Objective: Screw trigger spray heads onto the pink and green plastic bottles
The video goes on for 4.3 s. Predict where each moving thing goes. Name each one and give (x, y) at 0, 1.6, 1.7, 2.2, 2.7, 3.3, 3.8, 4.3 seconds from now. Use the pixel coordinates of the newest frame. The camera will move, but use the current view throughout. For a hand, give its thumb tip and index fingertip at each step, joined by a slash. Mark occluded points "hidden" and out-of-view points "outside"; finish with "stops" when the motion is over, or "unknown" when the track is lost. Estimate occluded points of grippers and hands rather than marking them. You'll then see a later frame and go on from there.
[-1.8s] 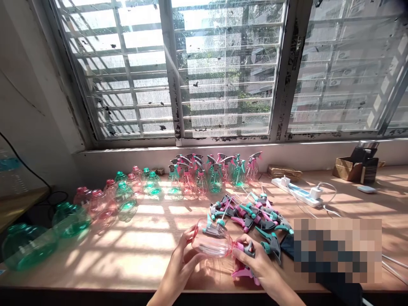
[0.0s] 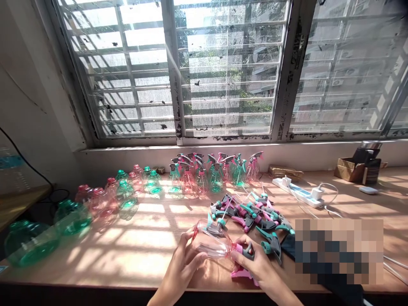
left hand: (204, 252)/(201, 235) (206, 252)/(201, 232) (204, 251)/(201, 232) (196, 242)/(200, 238) (204, 252)/(201, 230) (207, 258)/(201, 234) (205, 255)/(201, 236) (201, 250)/(200, 229)

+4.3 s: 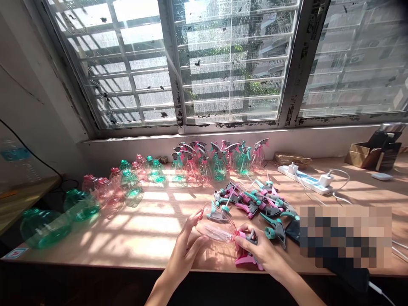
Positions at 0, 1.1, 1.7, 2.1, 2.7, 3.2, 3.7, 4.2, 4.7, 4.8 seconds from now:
left hand: (204, 235)/(203, 215) (209, 239)/(208, 225) (202, 229)/(207, 220) (204, 230)/(205, 223) (210, 237)/(205, 220) (208, 235)/(206, 220) (208, 237)/(206, 218) (209, 239)/(206, 223) stops
right hand: (235, 237)/(239, 237) (242, 227)/(242, 227) (240, 228)/(242, 228) (237, 234)/(240, 232) (236, 233)/(241, 232) (237, 233)/(240, 231) (239, 231)/(242, 232) (239, 232)/(243, 233) (237, 235)/(242, 235) (237, 235)/(242, 235)

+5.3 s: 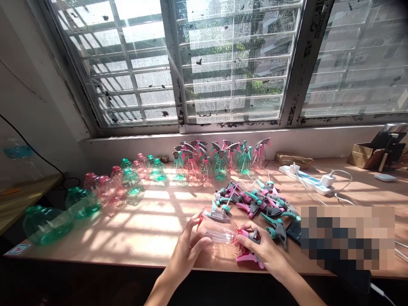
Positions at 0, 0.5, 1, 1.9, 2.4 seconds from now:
pink translucent plastic bottle: (217, 227) (218, 225) (220, 226) (216, 234) (213, 236)
left hand: (207, 236)/(205, 222) (207, 236)/(206, 221) (207, 237)/(205, 219) (211, 252)/(202, 217) (205, 248)/(197, 211)
right hand: (237, 234)/(241, 235) (238, 233)/(241, 236) (240, 230)/(241, 237) (237, 236)/(238, 237) (235, 245)/(237, 234)

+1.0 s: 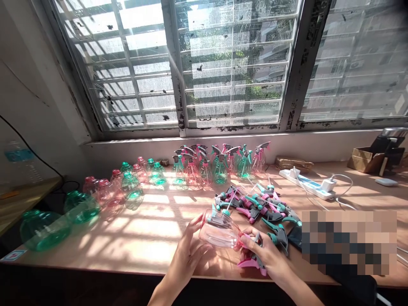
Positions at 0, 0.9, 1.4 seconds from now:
pink translucent plastic bottle: (220, 231) (216, 240) (214, 242)
left hand: (207, 242)/(205, 224) (211, 259)/(202, 222) (205, 255)/(197, 216)
right hand: (240, 236)/(242, 243) (238, 242)/(238, 243) (236, 251)/(238, 239)

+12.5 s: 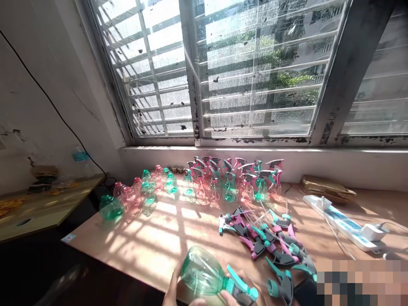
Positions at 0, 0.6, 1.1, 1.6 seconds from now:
green translucent plastic bottle: hidden (197, 274) outside (204, 292)
teal and grey trigger spray head: hidden (241, 293) outside outside

